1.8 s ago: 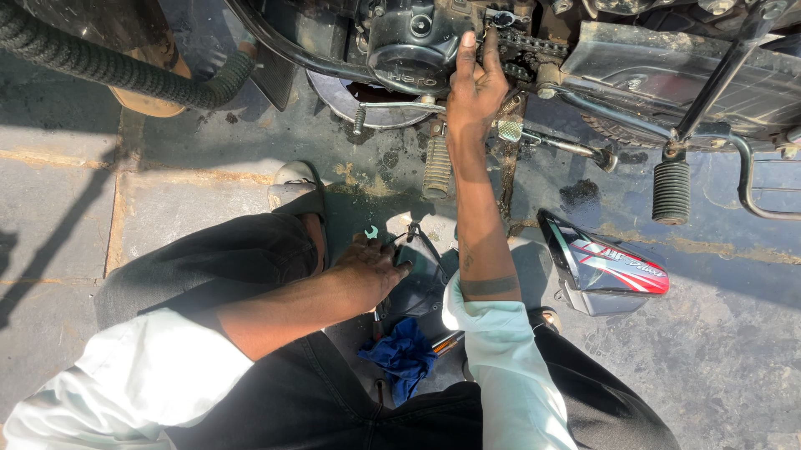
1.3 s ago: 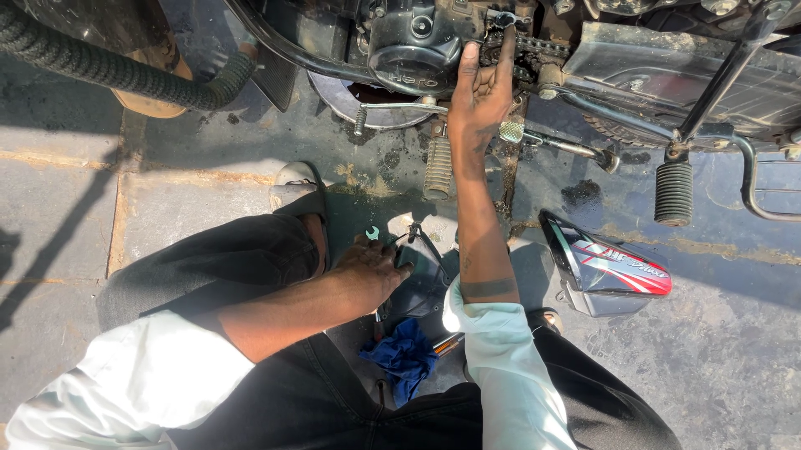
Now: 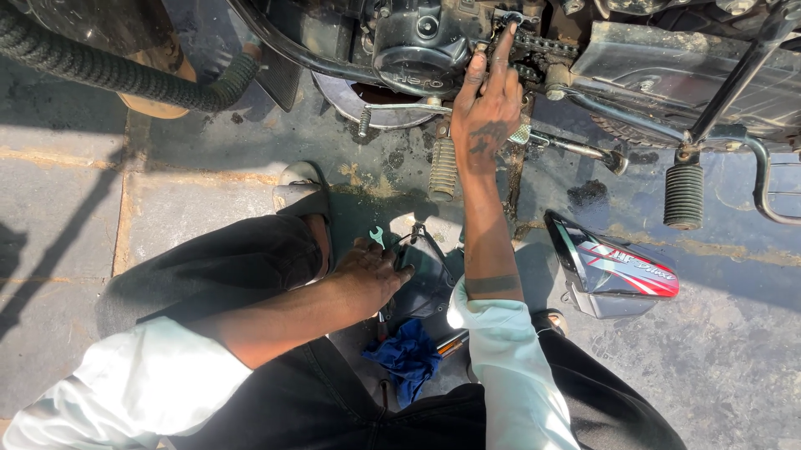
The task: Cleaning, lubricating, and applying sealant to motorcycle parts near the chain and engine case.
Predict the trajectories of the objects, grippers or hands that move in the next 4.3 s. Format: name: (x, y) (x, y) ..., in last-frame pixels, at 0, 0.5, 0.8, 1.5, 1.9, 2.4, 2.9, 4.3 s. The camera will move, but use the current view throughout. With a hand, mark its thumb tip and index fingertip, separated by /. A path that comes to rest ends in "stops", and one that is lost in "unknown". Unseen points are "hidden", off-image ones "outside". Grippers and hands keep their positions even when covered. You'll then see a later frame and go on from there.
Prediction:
left hand: (378, 292)/(408, 268) (381, 290)/(407, 268) (383, 290)/(407, 269) (377, 294)/(407, 270) (379, 291)/(408, 269) (377, 297)/(405, 271) (376, 302)/(406, 274) (373, 309)/(410, 276)
right hand: (476, 60)/(509, 30) (479, 62)/(509, 26) (475, 61)/(504, 27) (471, 61)/(510, 29) (478, 56)/(507, 25) (473, 62)/(508, 26) (472, 62)/(508, 28) (508, 26)/(547, 35)

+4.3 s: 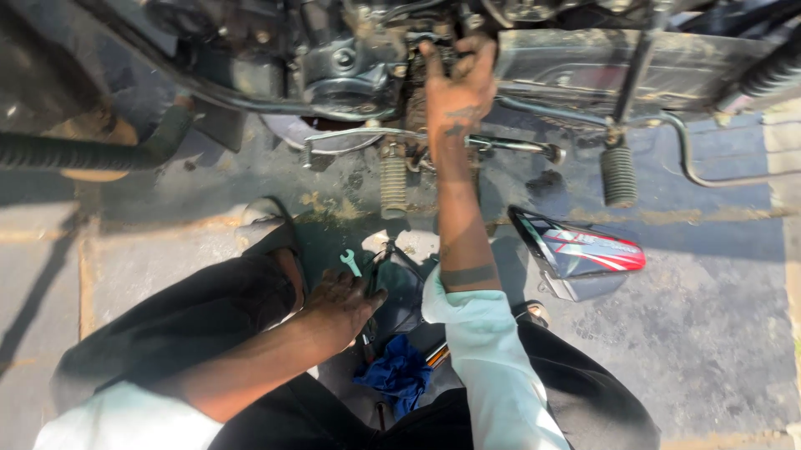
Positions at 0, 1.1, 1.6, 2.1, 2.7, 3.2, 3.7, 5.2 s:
left hand: (350, 332)/(381, 292) (376, 264)/(398, 218) (384, 266)/(420, 219) (383, 285)/(421, 234) (388, 276)/(418, 240) (385, 290)/(415, 244) stops
right hand: (423, 43)/(460, 46) (427, 42)/(457, 62) (431, 50)/(455, 71) (425, 49)/(450, 73) (420, 63)/(441, 33) (410, 75)/(430, 33) (411, 81)/(421, 37) (456, 85)/(426, 49)

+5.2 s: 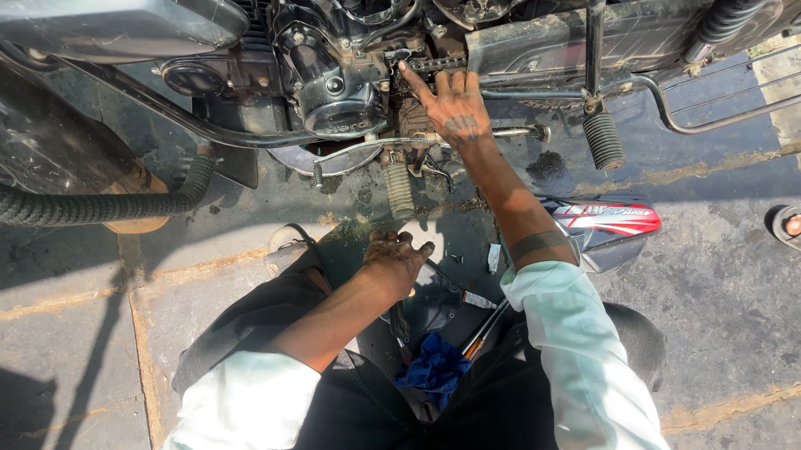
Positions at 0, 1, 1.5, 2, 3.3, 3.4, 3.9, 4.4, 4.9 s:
right hand: (439, 91)/(405, 65) (400, 83)/(422, 60) (401, 77)/(412, 58) (389, 72)/(421, 56) (377, 82)/(403, 60) (376, 82)/(404, 62) (384, 92)/(403, 57) (381, 92)/(413, 51) (384, 95)/(404, 57)

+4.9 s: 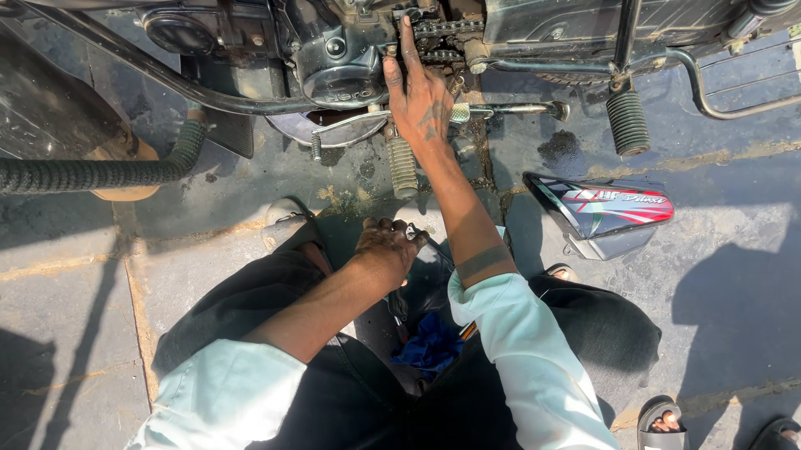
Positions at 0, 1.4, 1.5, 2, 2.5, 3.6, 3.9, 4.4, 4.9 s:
right hand: (386, 63)/(410, 20) (389, 72)/(408, 34) (389, 71)/(411, 31) (387, 68)/(410, 26) (392, 66)/(413, 21) (386, 60)/(403, 19) (391, 59)/(413, 22) (388, 67)/(415, 25) (376, 76)/(409, 26)

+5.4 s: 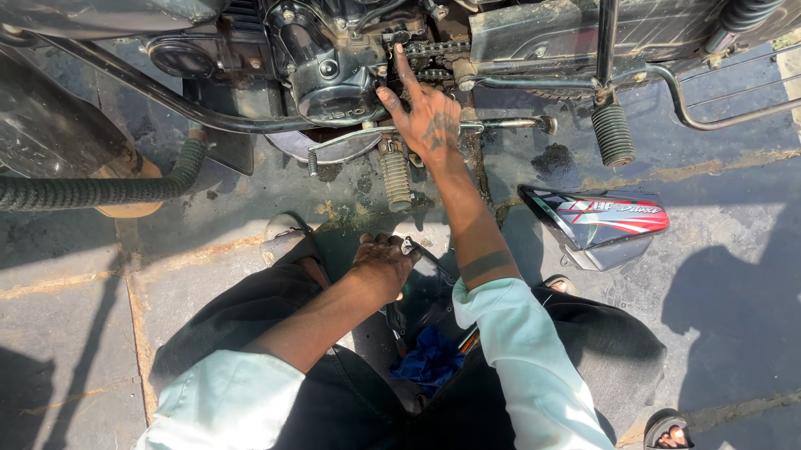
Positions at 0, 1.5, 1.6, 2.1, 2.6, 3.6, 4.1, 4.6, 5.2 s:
blue cloth rag: (428, 357) (428, 357) (428, 357) (428, 357) (428, 357) (387, 304) (339, 316) (364, 306) (364, 306)
small red and white sealant tube: hidden hidden hidden hidden (499, 243) (499, 243) (492, 231) (489, 228) (474, 284)
left hand: (391, 282)/(417, 255) (396, 292)/(418, 254) (396, 291)/(418, 254) (394, 274)/(419, 252) (386, 302)/(412, 261) (402, 285)/(397, 266) (363, 313)/(361, 294) (380, 306)/(388, 267) (464, 298)/(465, 264)
right hand: (378, 94)/(399, 47) (385, 77)/(407, 35) (387, 75)/(410, 34) (422, 99)/(435, 71) (436, 299)/(435, 281) (411, 279)/(401, 279) (465, 241)/(468, 241) (481, 231)/(488, 233) (476, 292)/(471, 256)

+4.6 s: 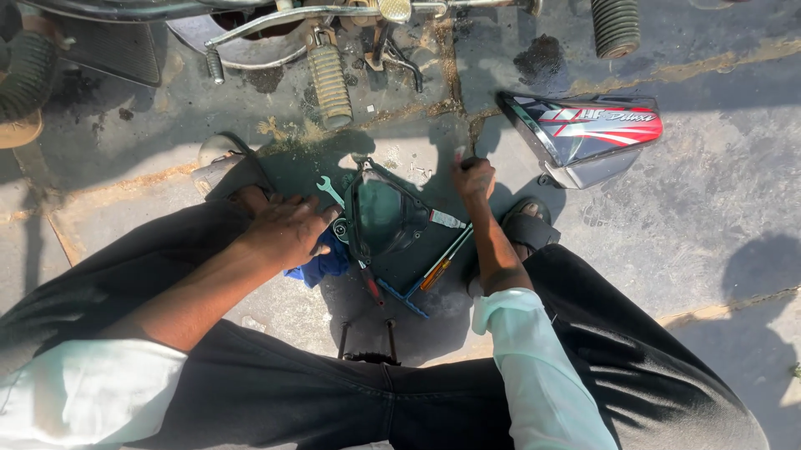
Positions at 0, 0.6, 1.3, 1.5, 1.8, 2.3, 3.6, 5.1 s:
small red and white sealant tube: (462, 157) (414, 228) (382, 248) (386, 242) (385, 243) (388, 250) (358, 233) (290, 174)
left hand: (327, 251)/(336, 206) (404, 244)/(408, 203) (388, 264)/(399, 248) (390, 256)/(398, 244) (391, 256)/(395, 254) (392, 263)/(404, 254) (379, 236)/(379, 244) (299, 173)/(332, 168)
right hand: (453, 160)/(461, 163) (422, 235)/(415, 193) (410, 261)/(412, 216) (412, 264)/(409, 222) (415, 266)/(409, 230) (415, 269)/(409, 236) (421, 272)/(419, 249) outside

